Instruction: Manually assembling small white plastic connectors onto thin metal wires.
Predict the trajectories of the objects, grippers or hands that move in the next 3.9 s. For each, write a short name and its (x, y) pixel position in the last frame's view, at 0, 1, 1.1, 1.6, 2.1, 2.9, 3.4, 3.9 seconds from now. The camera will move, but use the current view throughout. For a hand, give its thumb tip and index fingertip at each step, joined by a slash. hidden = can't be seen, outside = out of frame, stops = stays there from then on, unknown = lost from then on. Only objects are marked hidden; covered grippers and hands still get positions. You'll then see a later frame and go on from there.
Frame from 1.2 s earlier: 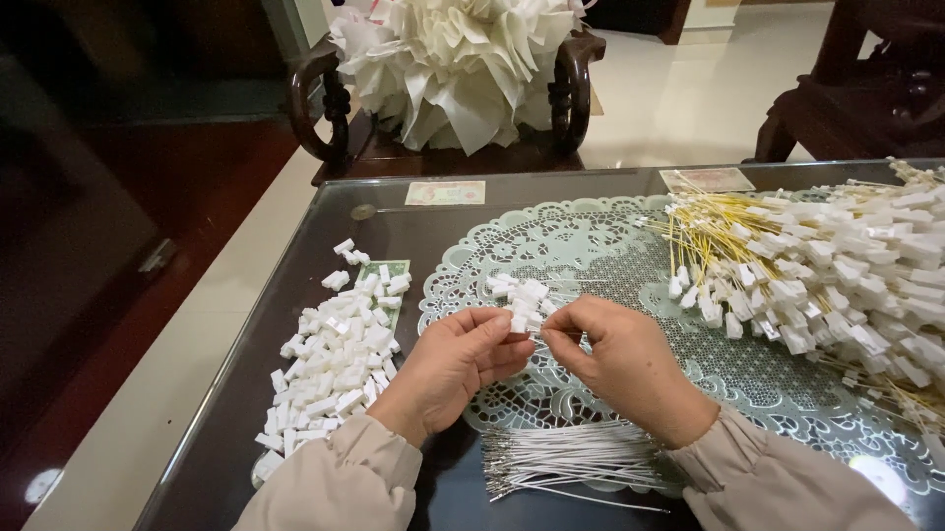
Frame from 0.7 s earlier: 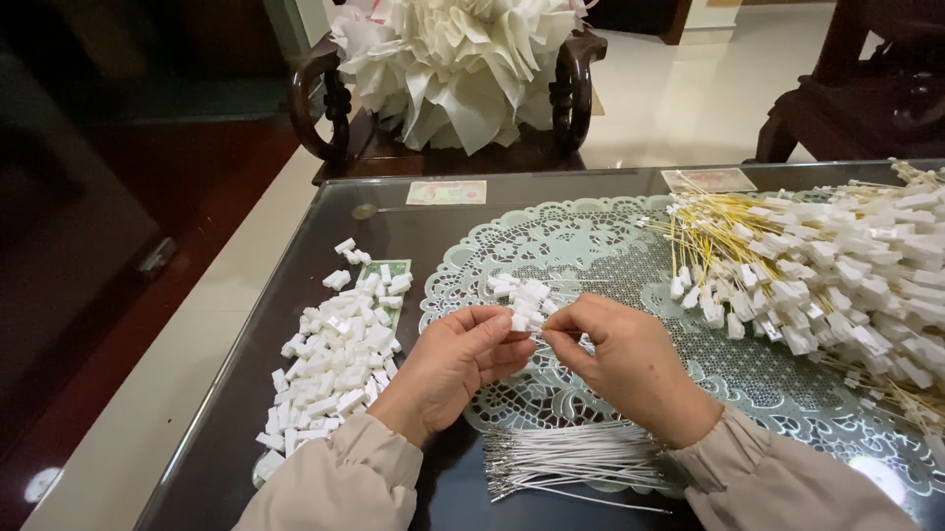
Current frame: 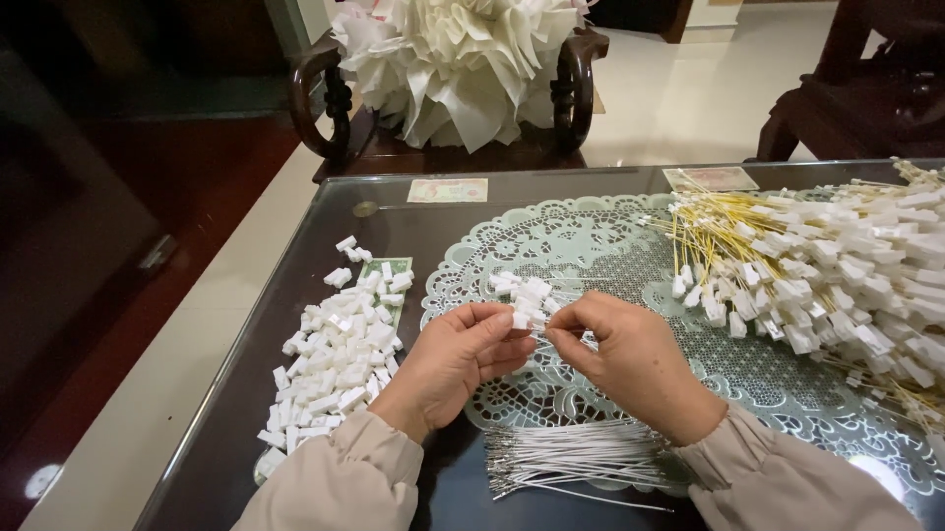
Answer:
small bunch of white wires with connectors: (523, 292) (523, 292) (523, 292) (509, 315) (514, 264) stops
left hand: (510, 313)/(513, 313) (522, 321)/(523, 321) (521, 318)/(522, 316) (458, 291)/(458, 274) (478, 312)/(493, 300) (529, 505)/(517, 476) (566, 447)/(553, 457) (535, 444)/(552, 450)
right hand: (554, 334)/(550, 333) (547, 328)/(542, 334) (547, 324)/(542, 328) (516, 356)/(522, 293) (520, 289)/(527, 245) (540, 424)/(549, 427) (597, 330)/(622, 358) (590, 322)/(615, 352)

